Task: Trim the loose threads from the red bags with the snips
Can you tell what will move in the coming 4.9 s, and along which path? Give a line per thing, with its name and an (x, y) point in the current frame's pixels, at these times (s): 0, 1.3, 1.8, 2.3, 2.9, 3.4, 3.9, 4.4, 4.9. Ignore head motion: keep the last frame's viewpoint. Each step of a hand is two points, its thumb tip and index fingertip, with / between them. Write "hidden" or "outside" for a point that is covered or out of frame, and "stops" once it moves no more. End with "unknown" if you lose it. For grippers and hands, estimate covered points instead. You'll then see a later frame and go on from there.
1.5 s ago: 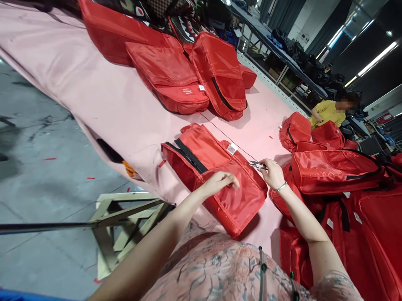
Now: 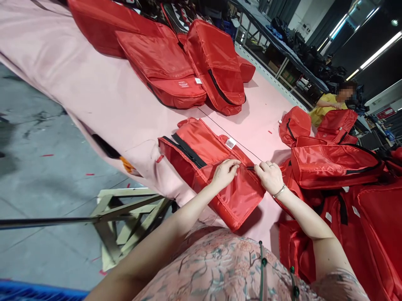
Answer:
thread snips: (251, 168) (254, 168) (252, 168) (255, 165) (252, 162) (258, 171) (258, 170) (259, 168) (257, 171)
left hand: (236, 166)/(241, 164) (247, 160)/(244, 161) (246, 160)/(244, 161) (243, 158)/(245, 160) (246, 160)/(243, 160) stops
right hand: (257, 170)/(257, 171) (261, 169)/(259, 170) (254, 169)/(255, 167) (248, 167)/(251, 166) (250, 162)/(250, 166) (258, 174)/(259, 171) (257, 174)/(259, 171) (259, 170)/(259, 170) (256, 173)/(259, 172)

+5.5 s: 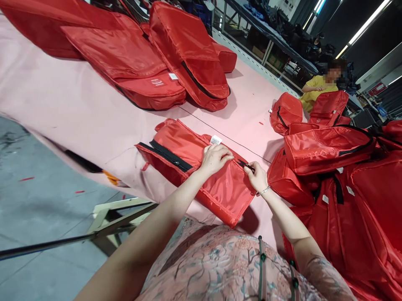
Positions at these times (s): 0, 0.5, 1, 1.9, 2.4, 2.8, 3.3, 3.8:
thread snips: (247, 166) (249, 150) (249, 172) (250, 167) (249, 170) (240, 166) (244, 171) (243, 169)
left hand: (233, 156)/(231, 157) (231, 157)/(231, 158) (234, 162)/(233, 163) (237, 159)/(235, 163) (222, 166)/(216, 174) (179, 197)/(184, 188) (196, 202)/(197, 203) (200, 202)/(202, 206)
right hand: (245, 168)/(247, 167) (252, 154)/(248, 159) (247, 175)/(250, 175) (245, 168)/(248, 172) (247, 174)/(248, 172) (242, 170)/(244, 171) (247, 176)/(249, 173) (246, 174)/(247, 174)

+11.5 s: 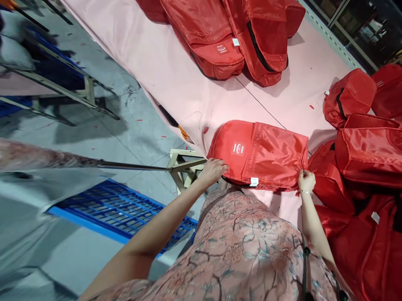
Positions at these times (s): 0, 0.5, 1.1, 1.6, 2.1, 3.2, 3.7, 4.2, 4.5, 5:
thread snips: (303, 173) (282, 156) (243, 178) (247, 178) (252, 178) (327, 165) (304, 173) (302, 172) (301, 170) (296, 170)
red zippered bag: (259, 155) (252, 141) (251, 141) (251, 141) (252, 141) (258, 151) (253, 139) stops
left hand: (228, 171)/(228, 170) (236, 171)/(234, 173) (236, 169)/(236, 169) (237, 167)/(237, 168) (242, 169)/(239, 175) (239, 127)/(235, 129) (290, 150)/(288, 148) (291, 165)/(292, 165) stops
right hand: (302, 171)/(302, 171) (278, 154)/(279, 152) (242, 180)/(244, 180) (247, 180)/(250, 181) (252, 181)/(251, 180) (324, 162)/(320, 160) (296, 171)/(293, 172) (296, 171)/(293, 172) (303, 175)/(299, 172) (300, 174)/(297, 171)

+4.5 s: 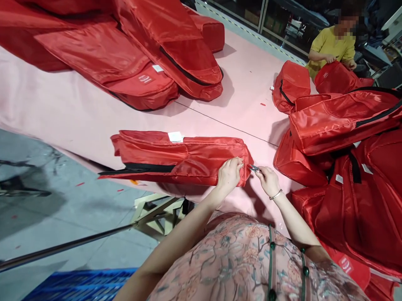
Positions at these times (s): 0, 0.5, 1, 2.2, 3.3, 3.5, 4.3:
thread snips: (254, 168) (249, 170) (240, 147) (236, 144) (246, 144) (245, 143) (243, 171)
left hand: (239, 165)/(242, 165) (238, 165)/(241, 166) (221, 154)/(223, 146) (221, 156)/(222, 146) (230, 142)/(227, 147) (228, 139)/(226, 145) (164, 157)/(167, 147)
right hand: (257, 172)/(255, 171) (253, 172)/(252, 170) (242, 149)/(242, 144) (240, 143)/(236, 142) (237, 147)/(244, 150) (236, 146)/(244, 148) (236, 173)/(239, 175)

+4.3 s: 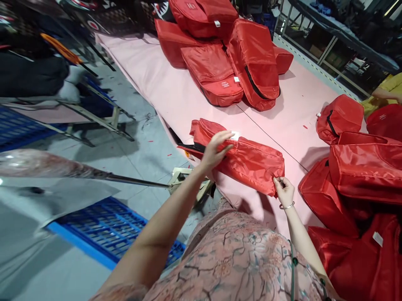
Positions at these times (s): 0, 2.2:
red zippered bag: (239, 159) (254, 162)
left hand: (234, 147)/(237, 140) (226, 158)/(225, 160)

